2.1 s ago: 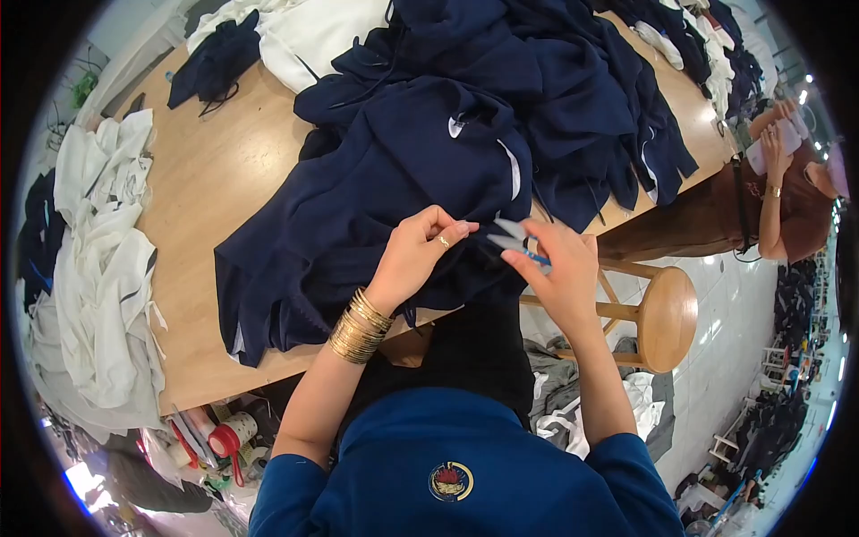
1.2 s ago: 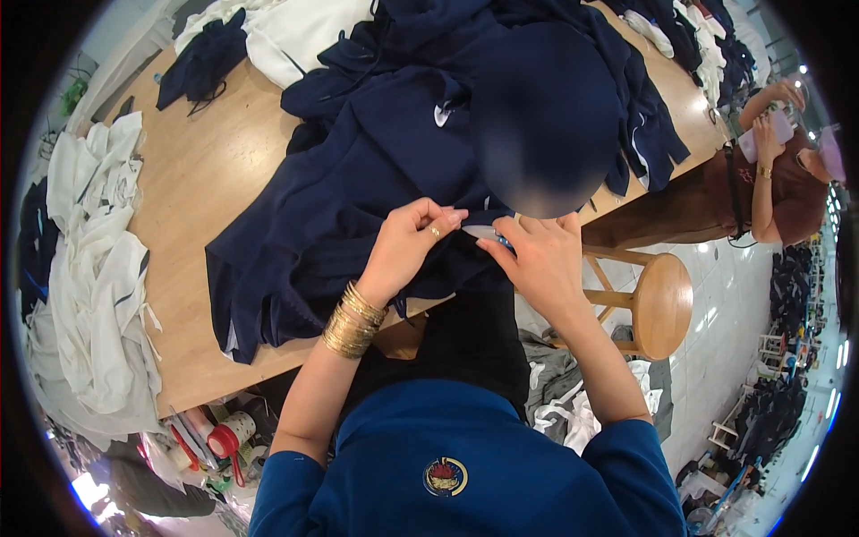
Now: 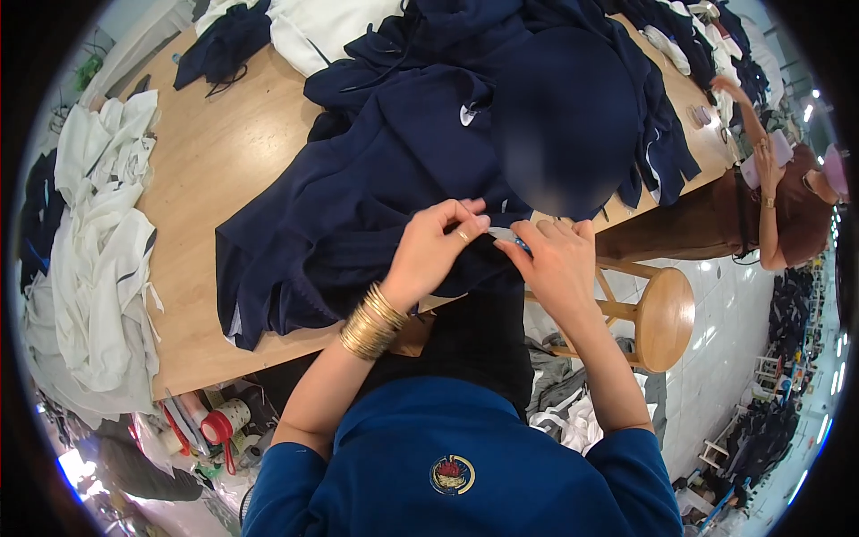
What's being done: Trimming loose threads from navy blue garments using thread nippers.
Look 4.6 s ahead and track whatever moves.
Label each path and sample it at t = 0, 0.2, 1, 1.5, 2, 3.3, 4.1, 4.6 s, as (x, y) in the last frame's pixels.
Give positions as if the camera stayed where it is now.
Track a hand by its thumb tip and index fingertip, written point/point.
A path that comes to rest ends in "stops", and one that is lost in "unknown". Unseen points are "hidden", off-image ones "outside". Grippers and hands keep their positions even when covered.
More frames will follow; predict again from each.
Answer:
blue-handled thread nippers: (514, 238) (561, 233) (538, 272) (525, 287) (517, 298) (519, 297) (517, 296) (510, 297)
left hand: (483, 219)/(477, 231) (496, 365)/(470, 360) (442, 257)/(425, 266) (451, 274)/(431, 275) (457, 279)/(440, 273) (459, 290)/(444, 276) stops
right hand: (505, 245)/(521, 232) (545, 241)/(565, 225) (499, 258)/(509, 239) (504, 302)/(528, 266) (499, 312)/(527, 279) (507, 314)/(530, 290) (503, 315)/(526, 286) (500, 317)/(520, 285)

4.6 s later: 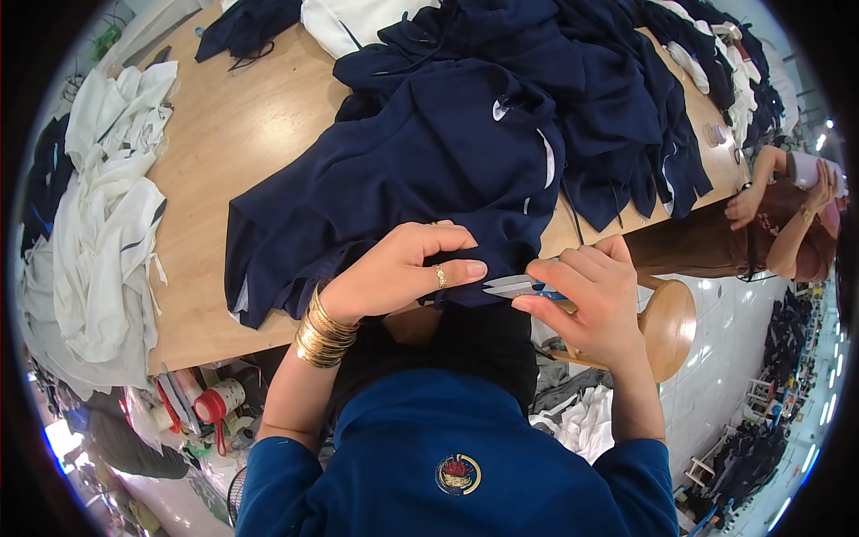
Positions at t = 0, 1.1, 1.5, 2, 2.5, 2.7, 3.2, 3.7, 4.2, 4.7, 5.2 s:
blue-handled thread nippers: (532, 287) (554, 238) (563, 316) (554, 334) (558, 263) (545, 307) (557, 276) (576, 267) (592, 318) (543, 307) (551, 265)
left hand: (484, 273)/(463, 267) (415, 264)/(410, 229) (344, 221)/(321, 220) (349, 227)/(311, 237) (385, 238)/(379, 202) (478, 307)/(488, 304) (475, 263)/(471, 283) (474, 270)/(479, 258) (485, 287)/(482, 267) (496, 295)/(490, 283) (503, 294)/(502, 267)
right hand: (520, 306)/(542, 276) (544, 243)/(553, 217) (531, 284)/(550, 251) (523, 296)/(541, 269) (527, 266)/(531, 235) (514, 288)/(520, 255) (519, 264)/(529, 246) (528, 266)/(532, 276) (550, 272)/(569, 263) (531, 284)/(535, 270) (527, 276)/(530, 270)

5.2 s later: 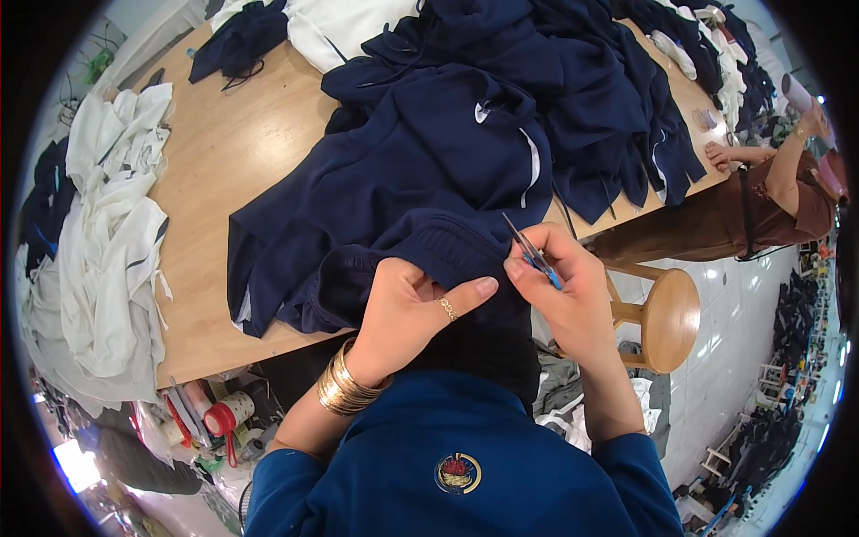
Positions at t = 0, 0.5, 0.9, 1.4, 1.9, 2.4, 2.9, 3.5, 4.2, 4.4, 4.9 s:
blue-handled thread nippers: (536, 256) (530, 254) (558, 249) (548, 282) (551, 285) (549, 290) (544, 293) (561, 275) (559, 264) stops
left hand: (489, 287)/(487, 261) (480, 293)/(481, 262) (479, 287)/(480, 261) (486, 285)/(486, 272) (494, 275)/(472, 289) (500, 280)/(429, 294) (507, 280)/(440, 289) (485, 283)/(460, 291) (509, 267)/(504, 253) stops
right hand: (512, 269)/(515, 263) (502, 269)/(505, 263) (524, 265)/(530, 249) (539, 298)/(570, 269) (548, 299)/(575, 265) (546, 306)/(566, 274) (541, 308)/(562, 275) (551, 297)/(579, 265) (542, 279)/(574, 255) (545, 276)/(577, 254) (550, 276)/(577, 256)

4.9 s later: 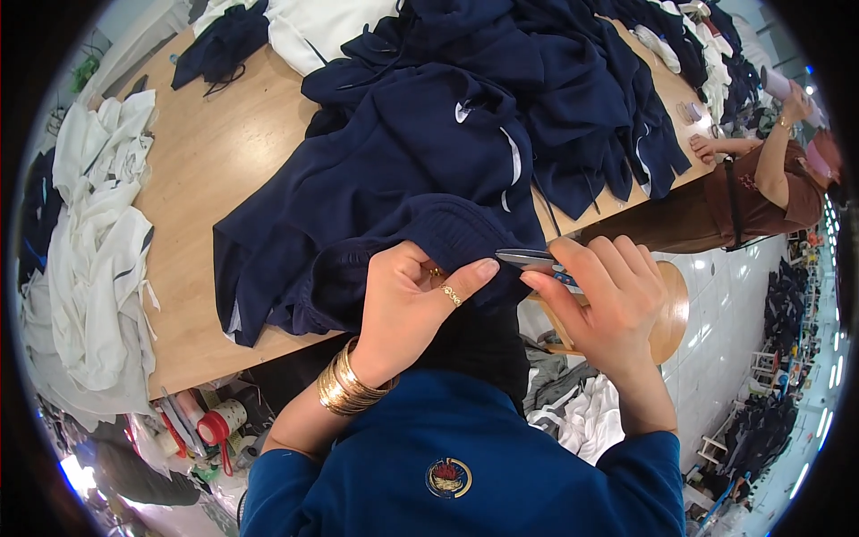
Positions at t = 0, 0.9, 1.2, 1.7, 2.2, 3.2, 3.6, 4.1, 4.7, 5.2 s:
left hand: (489, 269)/(483, 255) (482, 262)/(474, 249) (485, 265)/(474, 255) (483, 269)/(475, 256) (486, 266)/(482, 245) (489, 261)/(477, 227) (489, 259)/(475, 224) (490, 266)/(479, 226) (491, 273)/(478, 230) (492, 274)/(477, 232)
right hand: (533, 274)/(560, 253) (543, 272)/(572, 250) (547, 271)/(573, 251) (540, 268)/(567, 246) (538, 286)/(555, 253) (547, 267)/(571, 242) (546, 275)/(572, 242) stops

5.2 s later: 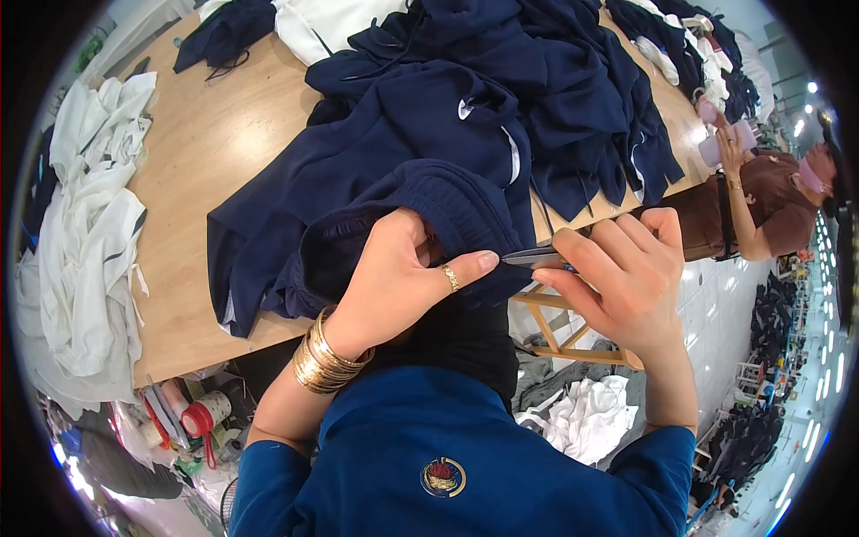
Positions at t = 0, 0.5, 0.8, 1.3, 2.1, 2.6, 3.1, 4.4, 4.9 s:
blue-handled thread nippers: (544, 256) (547, 255) (541, 257) (544, 258) (529, 245) (598, 252) (596, 255) (414, 361) (414, 279)
navy blue shorts with white logo: (384, 189) (382, 188) (383, 190) (384, 191) (357, 194) (380, 196) (369, 200) (316, 213) (318, 213)
left hand: (492, 265)/(477, 224) (483, 249)/(478, 213) (489, 249)/(479, 215) (491, 251)/(485, 221) (414, 251)/(428, 211) (251, 252)/(301, 215) (242, 258)/(292, 220) (336, 292)/(324, 252) (349, 292)/(331, 249)
right hand: (549, 273)/(573, 244) (549, 270)/(574, 241) (543, 271)/(567, 242) (542, 272)/(567, 244) (501, 245)/(499, 195) (554, 247)/(565, 210) (554, 251)/(564, 214) (399, 368)/(379, 337) (401, 294)/(418, 267)

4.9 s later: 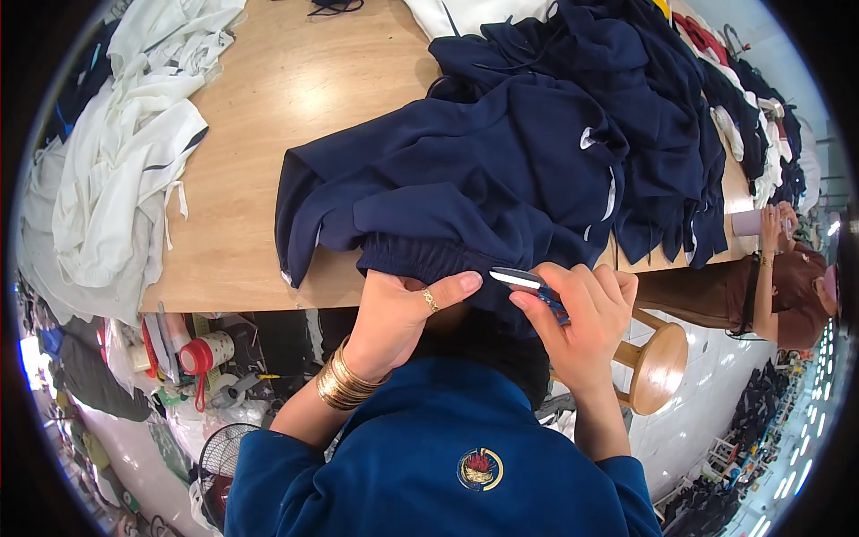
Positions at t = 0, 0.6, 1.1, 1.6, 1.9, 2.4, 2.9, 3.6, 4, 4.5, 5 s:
blue-handled thread nippers: (534, 286) (540, 283) (538, 211) (596, 224) (605, 264) (586, 284) (588, 269) (578, 272) (583, 265) (590, 266) (522, 250)
navy blue shorts with white logo: (459, 193) (459, 196) (460, 205) (463, 203) (469, 203) (493, 203) (493, 204) (491, 204) (492, 200) (478, 197) (473, 202)
left hand: (474, 283)/(459, 233) (478, 285)/(461, 235) (477, 290)/(473, 267) (482, 290)/(477, 268) (417, 221)/(448, 208) (503, 259)/(499, 225) (508, 256)/(496, 222) (506, 265)/(500, 228) (504, 265)/(501, 229) (502, 299)/(505, 303) (482, 346)/(495, 319)
right hand: (515, 296)/(542, 277) (514, 294)/(542, 267) (501, 215)/(512, 232) (557, 215)/(556, 236) (562, 255)/(562, 263) (550, 261)/(561, 241) (556, 286)/(584, 249) (553, 285)/(586, 261) (552, 280)/(583, 254) (544, 263)/(554, 235) (501, 259)/(506, 240)

